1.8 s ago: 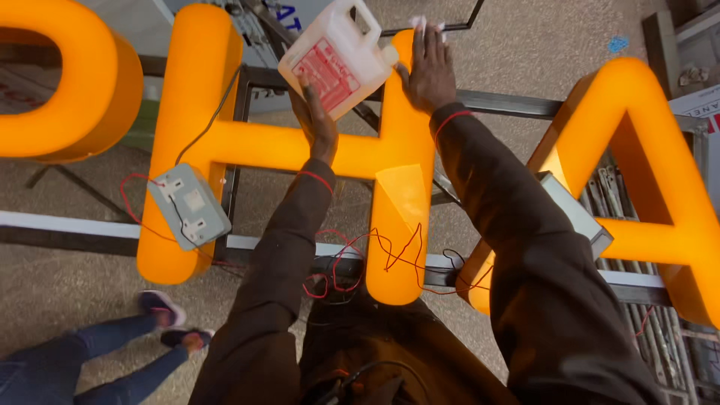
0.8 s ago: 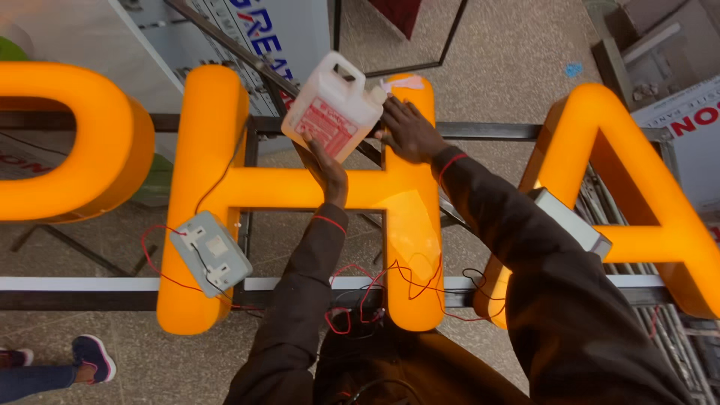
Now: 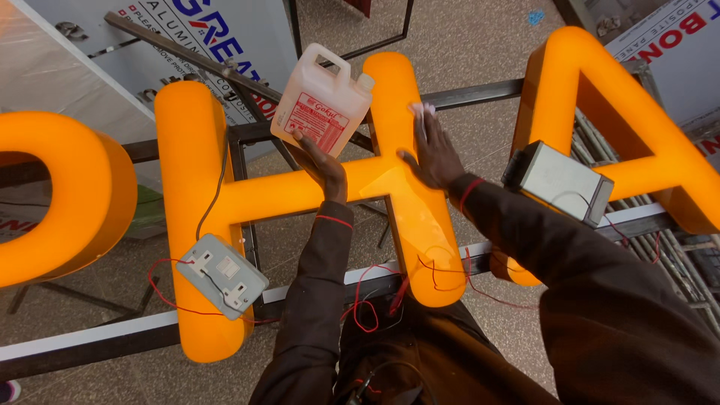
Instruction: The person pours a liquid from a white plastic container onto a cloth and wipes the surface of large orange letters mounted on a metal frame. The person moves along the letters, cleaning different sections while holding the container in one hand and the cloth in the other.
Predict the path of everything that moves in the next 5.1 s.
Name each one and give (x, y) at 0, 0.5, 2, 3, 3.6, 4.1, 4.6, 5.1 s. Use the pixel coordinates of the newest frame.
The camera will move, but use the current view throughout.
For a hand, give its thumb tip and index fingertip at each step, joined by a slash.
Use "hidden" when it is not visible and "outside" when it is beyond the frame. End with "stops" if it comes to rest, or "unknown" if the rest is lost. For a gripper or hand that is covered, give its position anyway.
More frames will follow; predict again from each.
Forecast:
white plastic jug with red label: (322, 101) (321, 97) (337, 94) (346, 104) (344, 104) (342, 105) (330, 146) (353, 204)
white cleaning cloth: (422, 111) (351, 49) (421, 105) (412, 91) (384, 183) (410, 183) hidden hidden
left hand: (312, 133)/(282, 126) (299, 128)/(285, 119) (312, 122)/(297, 113) (319, 120)/(298, 101) (316, 117)/(298, 100) (319, 118)/(287, 105) (302, 166)/(272, 138) (319, 226)/(320, 185)
right hand: (393, 151)/(413, 109) (346, 104)/(339, 62) (417, 114)/(422, 120) (389, 145)/(385, 105) (395, 209)/(373, 178) (450, 205)/(415, 192) (460, 244)/(447, 228) unknown

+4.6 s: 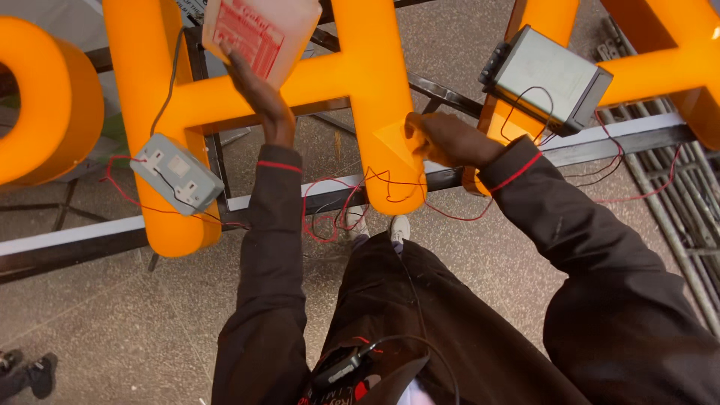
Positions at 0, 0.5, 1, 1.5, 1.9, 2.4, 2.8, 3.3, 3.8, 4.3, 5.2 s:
white plastic jug with red label: (261, 34) (279, 95) (344, 82) (287, 78) (294, 68) (298, 67) (300, 87) (329, 101) (328, 141) (314, 97) (302, 100)
white cleaning cloth: hidden hidden hidden (374, 57) (355, 87) (426, 94) (360, 148) (385, 94) (488, 129) (381, 196) (387, 242)
left hand: (220, 50)/(200, 27) (233, 113)/(242, 73) (310, 98)/(368, 62) (252, 106)/(293, 66) (257, 91)/(289, 64) (259, 93)/(280, 68) (258, 100)/(291, 84) (289, 130)/(312, 98) (294, 151)/(334, 123) (252, 99)/(283, 58) (257, 113)/(271, 81)

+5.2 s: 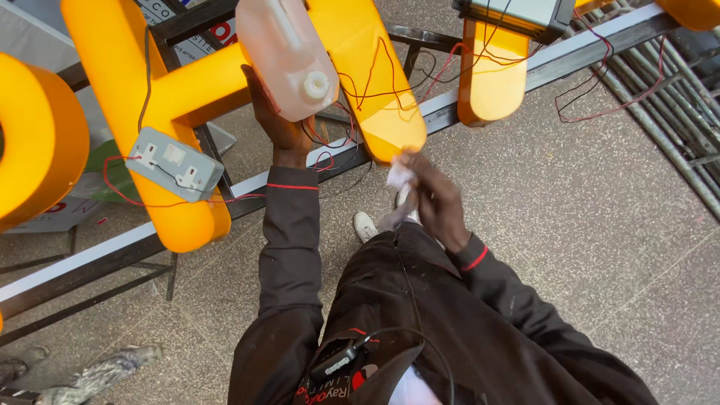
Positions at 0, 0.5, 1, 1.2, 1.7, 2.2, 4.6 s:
white plastic jug with red label: (287, 56) (308, 130) (381, 222) (435, 229) (428, 181) (407, 206) (309, 162)
white cleaning cloth: (399, 186) (435, 172) (471, 182) (486, 186) (471, 186) (456, 185) (394, 169)
red and black wires: (377, 96) (377, 96) (473, 162) (517, 153) (507, 134) (484, 137) (484, 137)
left hand: (245, 74)/(252, 44) (310, 122)/(328, 99) (389, 210)/(408, 188) (425, 211)/(438, 187) (434, 158)/(418, 152) (412, 213)/(406, 173) (273, 152)/(283, 167)
right hand: (416, 185)/(400, 164) (432, 173)/(438, 131) (471, 158)/(470, 169) (497, 161)/(487, 175) (438, 110)/(440, 125) (441, 177)/(438, 171) (408, 165)/(389, 156)

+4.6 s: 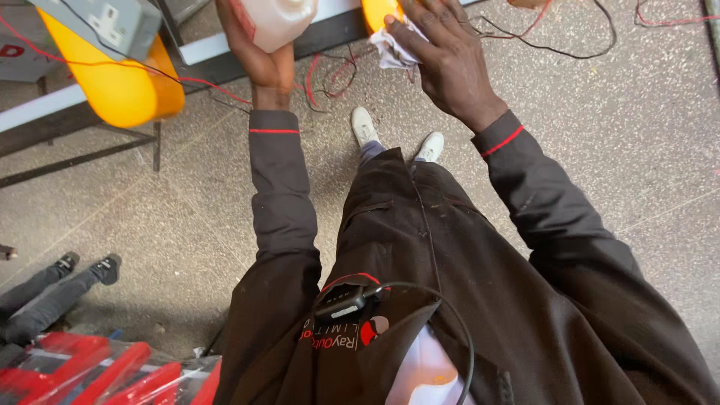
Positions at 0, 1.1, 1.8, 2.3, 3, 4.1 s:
white plastic jug with red label: (276, 17) (451, 31) outside outside outside outside
white cleaning cloth: (394, 47) (578, 99) outside hidden hidden hidden
left hand: outside/(238, 21) (407, 71)/(412, 24) outside outside outside outside
right hand: (413, 44)/(389, 25) (590, 110)/(598, 48) outside outside outside outside

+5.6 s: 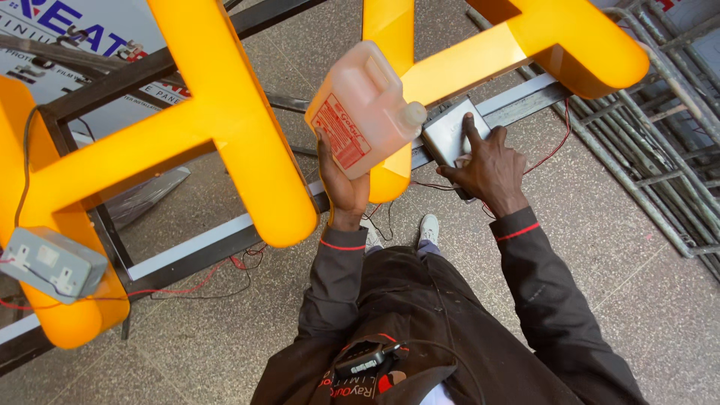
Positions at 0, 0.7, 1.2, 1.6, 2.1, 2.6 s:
white plastic jug with red label: (363, 110) (369, 105) (370, 110) (391, 113) (389, 111) (417, 95)
white cleaning cloth: hidden hidden (540, 86) (525, 66) (552, 80) (479, 113)
left hand: (316, 133)/(328, 112) (320, 125)/(335, 106) (333, 141)/(338, 113) (361, 142)/(358, 113) (361, 143)/(351, 113) (387, 116)/(388, 91)
right hand: (436, 174)/(469, 121) (429, 163)/(471, 126) (536, 111)/(528, 65) (533, 52)/(518, 55) (565, 33)/(563, 58) (485, 116)/(489, 82)

